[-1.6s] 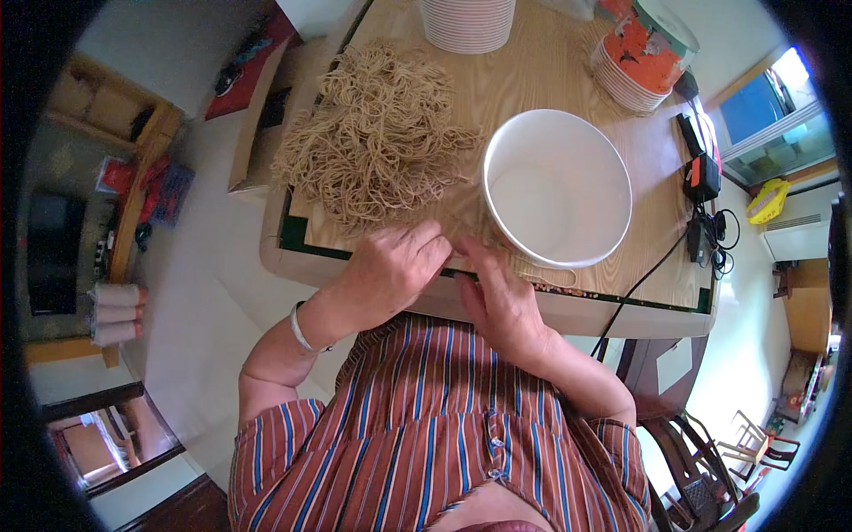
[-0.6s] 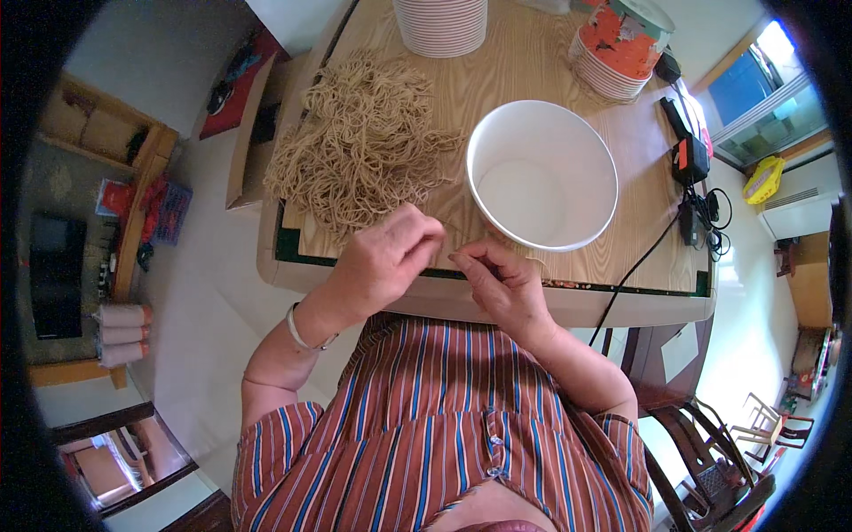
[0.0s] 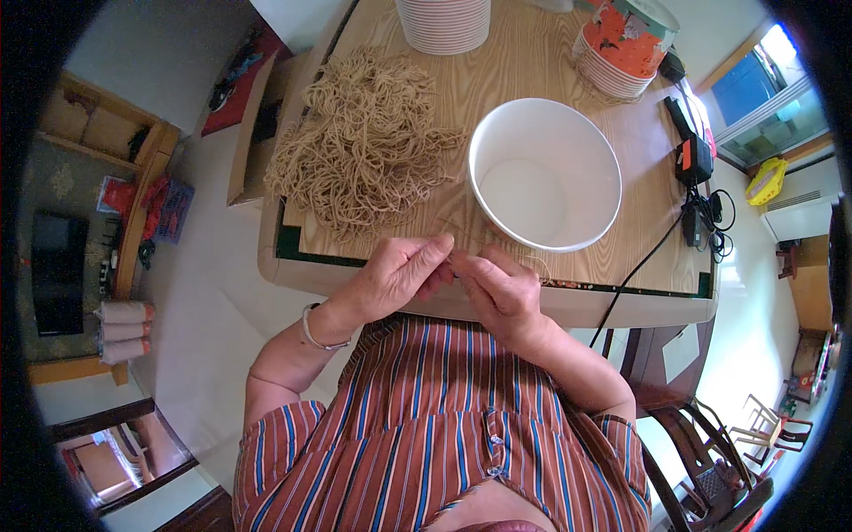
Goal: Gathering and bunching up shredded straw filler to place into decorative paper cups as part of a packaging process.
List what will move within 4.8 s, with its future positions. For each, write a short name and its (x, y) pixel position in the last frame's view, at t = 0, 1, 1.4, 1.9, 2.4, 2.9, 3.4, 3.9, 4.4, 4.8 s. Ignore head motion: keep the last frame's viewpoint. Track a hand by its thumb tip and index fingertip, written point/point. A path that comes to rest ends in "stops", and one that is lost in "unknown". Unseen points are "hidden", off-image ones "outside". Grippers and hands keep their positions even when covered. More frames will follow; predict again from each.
white paper bucket with orange print: (545, 174) (545, 174) (545, 174) (545, 174) (545, 174) (545, 174) (537, 188) stops
single strand of tan twine: (503, 261) (507, 254) (508, 255) (508, 258) (501, 251) (533, 209) (526, 216) (522, 221) stops
left hand: (445, 242)/(447, 277) (450, 254)/(446, 266) (451, 263)/(451, 271) (450, 267)/(448, 263) (478, 253)/(484, 246) (480, 175)/(485, 170) (443, 178)/(445, 167) (449, 188)/(453, 172) stops
right hand: (465, 272)/(458, 259) (471, 270)/(468, 260) (473, 274)/(471, 266) (475, 281)/(476, 272) (520, 275)/(520, 253) (519, 174)/(524, 182) (506, 181)/(513, 180) (497, 181)/(506, 179) (493, 180)/(502, 178) (489, 178)/(500, 176)

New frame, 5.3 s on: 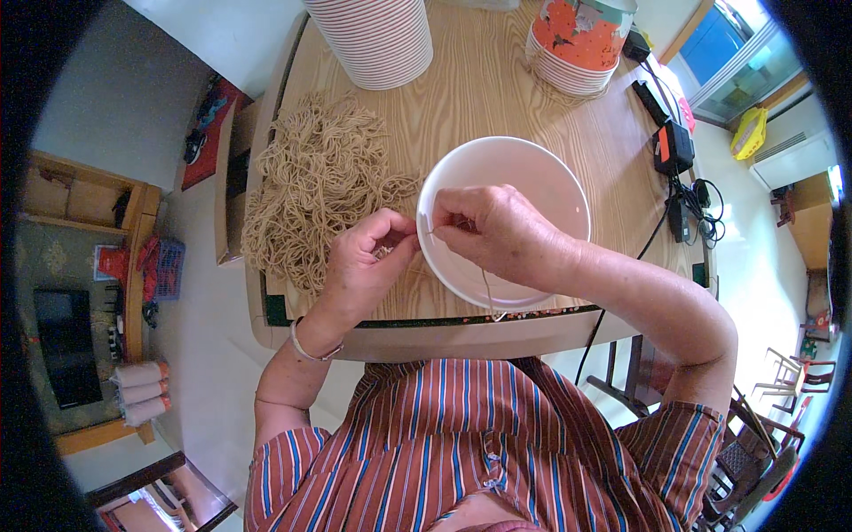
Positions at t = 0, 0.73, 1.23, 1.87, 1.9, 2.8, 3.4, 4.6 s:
single strand of tan twine: (483, 274) (482, 275) (479, 274) (465, 253) (464, 253) (431, 247) stops
left hand: (416, 242)/(416, 233) (417, 244)/(415, 225) (411, 242)/(413, 237) (396, 240)/(399, 238) (399, 240)/(402, 238) (415, 222)/(417, 213) (416, 225)/(423, 219) (430, 196)/(430, 200)
right hand: (444, 230)/(452, 229) (439, 233)/(446, 228) (440, 232)/(443, 226) (442, 229)/(446, 238) (439, 228)/(444, 239) (449, 200)/(439, 222) (455, 205)/(447, 219) (448, 204)/(441, 220)

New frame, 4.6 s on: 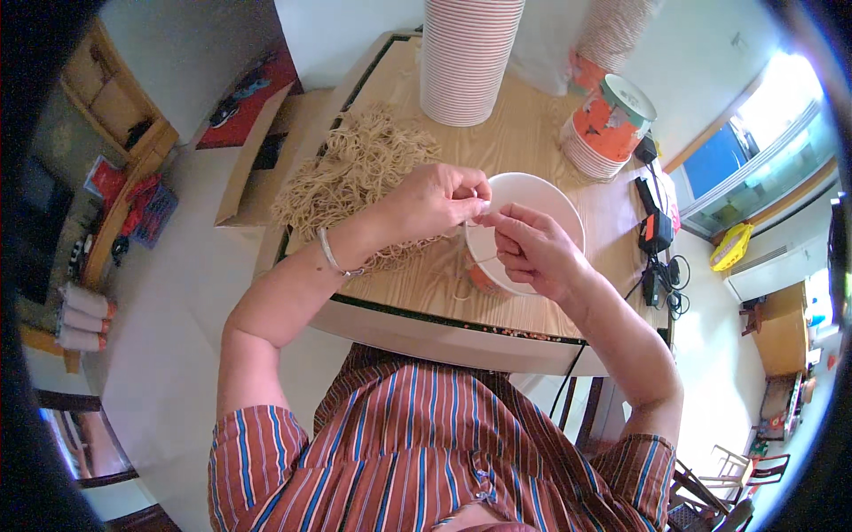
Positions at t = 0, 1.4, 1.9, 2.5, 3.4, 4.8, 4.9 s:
single strand of tan twine: (470, 250) (488, 268) (490, 268) (501, 263) stops
left hand: (481, 208)/(479, 211) (491, 216)/(490, 217) (496, 208)/(494, 209) (480, 206)/(491, 190) (488, 251)/(493, 243) (475, 237)/(473, 230) (472, 235)/(467, 230)
right hand: (496, 214)/(486, 226) (492, 246)/(482, 227) (492, 243)/(487, 226) (484, 223)/(490, 233) (484, 218)/(485, 233) (482, 226)/(485, 237) (480, 226)/(483, 235)

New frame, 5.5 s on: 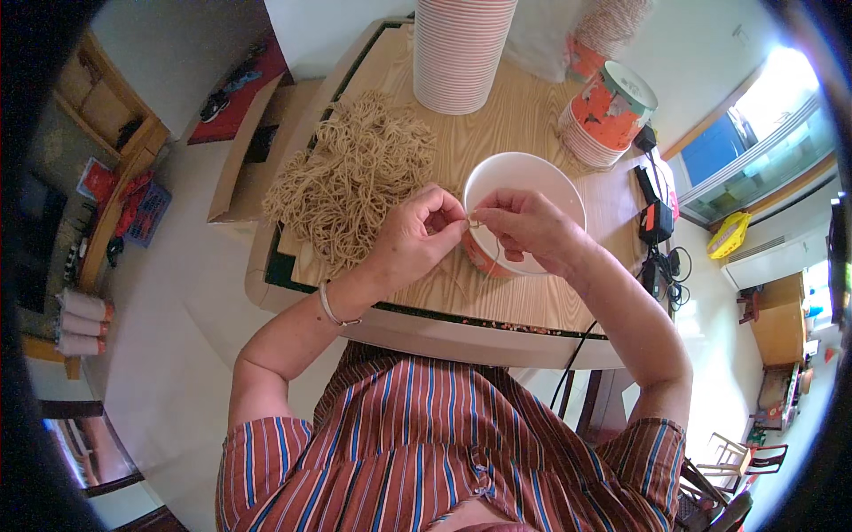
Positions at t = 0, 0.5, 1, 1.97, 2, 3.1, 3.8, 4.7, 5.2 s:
single strand of tan twine: (494, 258) (492, 257) (490, 259) (487, 263) (488, 263) (480, 254) (477, 244) stops
right hand: (478, 211)/(477, 221) (473, 224)/(476, 223) (479, 218)/(482, 212) (482, 220)/(488, 210) (483, 219)/(488, 210) (480, 214)/(481, 201) (483, 212)/(482, 207) (481, 216)/(480, 212) (485, 213)/(486, 204)

